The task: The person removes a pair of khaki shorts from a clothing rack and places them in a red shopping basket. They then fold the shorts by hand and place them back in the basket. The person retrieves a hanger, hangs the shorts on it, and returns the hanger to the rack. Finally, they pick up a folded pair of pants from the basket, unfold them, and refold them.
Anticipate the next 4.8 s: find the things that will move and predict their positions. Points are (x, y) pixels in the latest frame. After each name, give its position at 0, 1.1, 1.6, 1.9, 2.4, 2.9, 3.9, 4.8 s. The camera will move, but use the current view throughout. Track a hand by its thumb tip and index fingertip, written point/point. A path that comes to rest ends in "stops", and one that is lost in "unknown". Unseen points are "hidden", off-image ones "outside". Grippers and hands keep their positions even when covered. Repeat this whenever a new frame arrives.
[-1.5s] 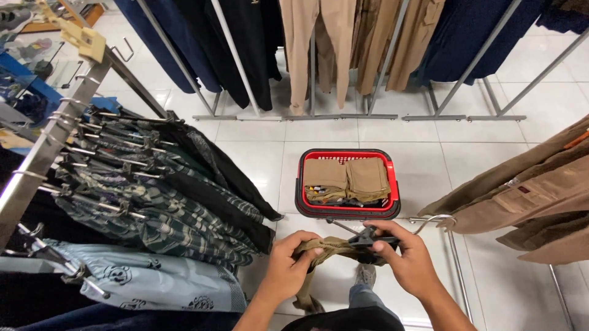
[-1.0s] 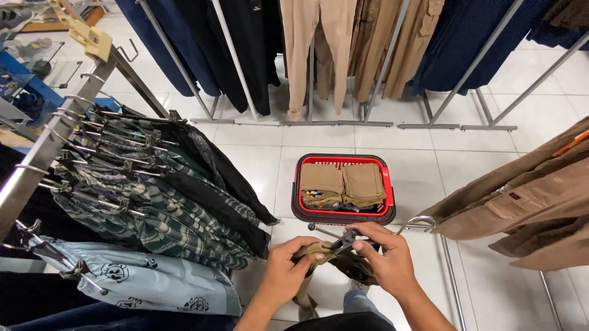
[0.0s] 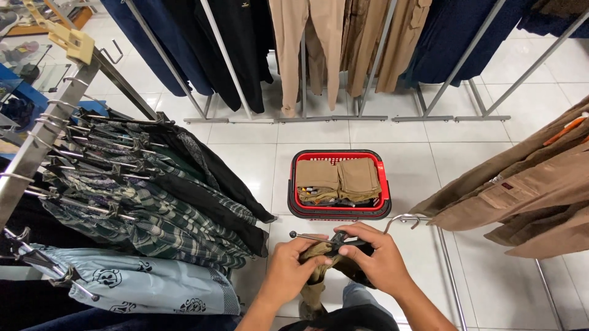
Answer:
olive khaki cargo shorts: (322, 262) (315, 249) (322, 251) (328, 251) (332, 255) (337, 256) (342, 274) (346, 271)
black and metal clip hanger: (352, 243) (299, 215) (312, 223) (322, 219) (326, 220) (324, 222) (329, 243) (325, 241)
left hand: (330, 260)/(327, 245) (282, 227)/(282, 226) (293, 237)/(293, 239) (304, 234)/(307, 233) (314, 239)/(313, 237) (317, 253)/(301, 248) (335, 241)/(338, 233) (335, 242)/(333, 233)
right hand: (339, 246)/(335, 232) (377, 239)/(371, 239) (358, 224)/(350, 224) (358, 227)/(345, 222) (351, 232)/(357, 235) (348, 234)/(351, 233) (343, 257)/(349, 246) (345, 259)/(353, 249)

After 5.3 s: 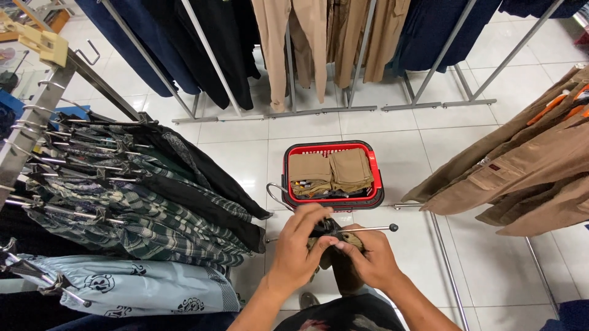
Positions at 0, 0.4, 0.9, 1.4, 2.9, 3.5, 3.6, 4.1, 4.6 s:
olive khaki cargo shorts: (339, 260) (330, 250) (325, 243) (324, 242) (324, 251) (324, 254) (322, 253) (324, 249) (322, 262)
black and metal clip hanger: (322, 228) (318, 216) (326, 217) (325, 215) (322, 223) (329, 224) (330, 223) (328, 221) (327, 227)
left hand: (334, 236)/(331, 212) (311, 231)/(292, 226) (314, 218)/(292, 224) (311, 223)/(291, 225) (242, 236)/(296, 211) (273, 212)/(282, 214) (272, 210)/(282, 217) (246, 217)/(286, 239) (229, 214)/(277, 251)
right hand: (337, 241)/(339, 245) (346, 228)/(353, 235) (339, 225)/(364, 203) (342, 217)/(356, 208) (372, 216)/(373, 213) (377, 225)/(381, 216) (374, 225)/(376, 213) (376, 217)/(369, 201) (406, 191)/(373, 217)

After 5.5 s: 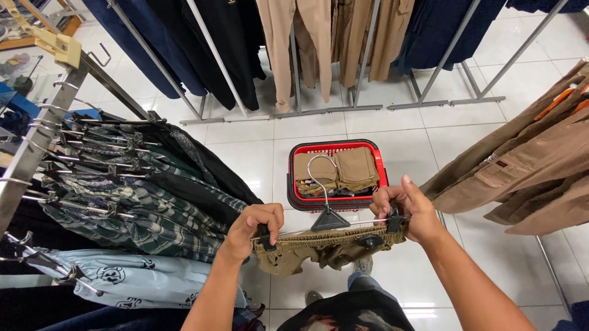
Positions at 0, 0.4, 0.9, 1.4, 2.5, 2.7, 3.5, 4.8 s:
olive khaki cargo shorts: (329, 250) (331, 247) (324, 242) (321, 224) (333, 233) (334, 211) (334, 229) outside
black and metal clip hanger: (329, 221) (332, 215) (330, 205) (325, 185) (335, 187) (337, 151) (350, 196) outside
left hand: (248, 213)/(272, 245) (285, 241)/(278, 239) (289, 227)/(288, 213) (285, 198)/(286, 188) (285, 201)/(287, 185) (292, 172)/(289, 159) (304, 202)/(307, 190) (561, 175)/(565, 164)
right hand: (408, 176)/(387, 211) (412, 176)/(389, 208) (383, 216)/(375, 195) (378, 192)/(371, 178) (389, 198)/(382, 187) (387, 171)/(384, 155) (404, 217)/(393, 203) outside

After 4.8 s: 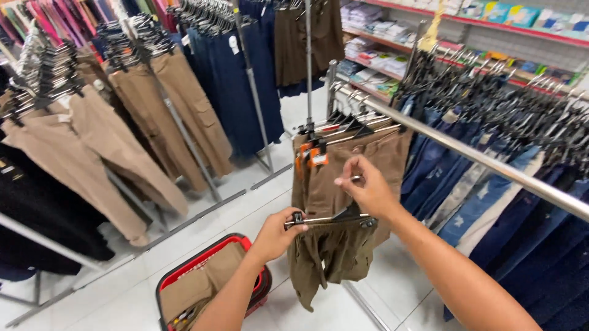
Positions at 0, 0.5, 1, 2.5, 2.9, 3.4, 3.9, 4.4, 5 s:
olive khaki cargo shorts: (331, 253) (354, 195) (350, 184) (340, 204) (346, 202) (340, 210) (340, 215) (342, 216) (346, 220)
black and metal clip hanger: (350, 213) (365, 138) (361, 136) (371, 146) stops
left hand: (307, 228)/(306, 218) (332, 148)/(331, 141) (334, 147)/(332, 144) (321, 215)/(311, 220) (312, 209)/(313, 214) (311, 224)/(317, 234) (303, 220)/(306, 234) (318, 252)/(314, 246) (314, 237)/(320, 244)
right hand: (339, 178)/(350, 172) (436, 148)/(446, 134) (434, 152)/(439, 136) (353, 202)/(353, 202) (366, 217)/(361, 217) (370, 236)/(366, 240) (375, 232)/(372, 244) (360, 250)/(355, 242) (370, 245)/(367, 262)

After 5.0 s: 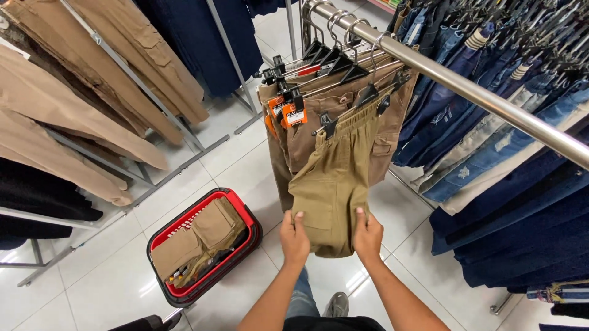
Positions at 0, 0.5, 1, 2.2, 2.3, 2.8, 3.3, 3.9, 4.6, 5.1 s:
left hand: (296, 211)/(304, 217) (289, 209)/(297, 215) (304, 224)/(304, 214) (293, 208)/(300, 214) (298, 207)/(302, 212) (288, 223)/(288, 220) (294, 219)/(299, 220) (286, 215)/(287, 212) (292, 226)/(297, 227) (285, 208)/(295, 224)
right hand: (361, 210)/(358, 228) (375, 200)/(369, 213) (359, 231)/(360, 209) (380, 205)/(375, 224) (379, 205)/(370, 221) (357, 232)/(355, 217) (374, 212)/(365, 217) (370, 215)/(361, 220) (377, 218)/(366, 232) (381, 205)/(376, 229)

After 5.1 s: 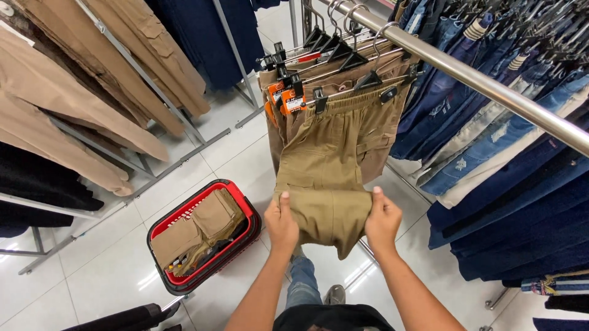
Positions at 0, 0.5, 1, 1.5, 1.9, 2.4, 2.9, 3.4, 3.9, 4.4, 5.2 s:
olive khaki cargo shorts: (326, 170) (328, 169) (335, 179) (329, 174) (330, 169) (335, 177) (331, 174) (335, 167) stops
left hand: (282, 193)/(293, 209) (289, 197)/(293, 195) (289, 207)/(295, 215) (286, 196)/(294, 210) (290, 197)/(290, 191) (299, 217)/(303, 214) (281, 200)/(297, 215) (295, 202)/(293, 200) (313, 218)/(306, 204) (296, 211)/(305, 213) (291, 215)/(299, 215)
right hand: (378, 192)/(371, 214) (375, 199)/(369, 189) (368, 201)/(362, 212) (367, 197)/(366, 216) (366, 206)/(360, 194) (367, 202)/(362, 215) (371, 195)/(369, 218) (370, 203)/(369, 194) (363, 207)/(355, 208) (364, 205)/(362, 223) (363, 210)/(360, 227)

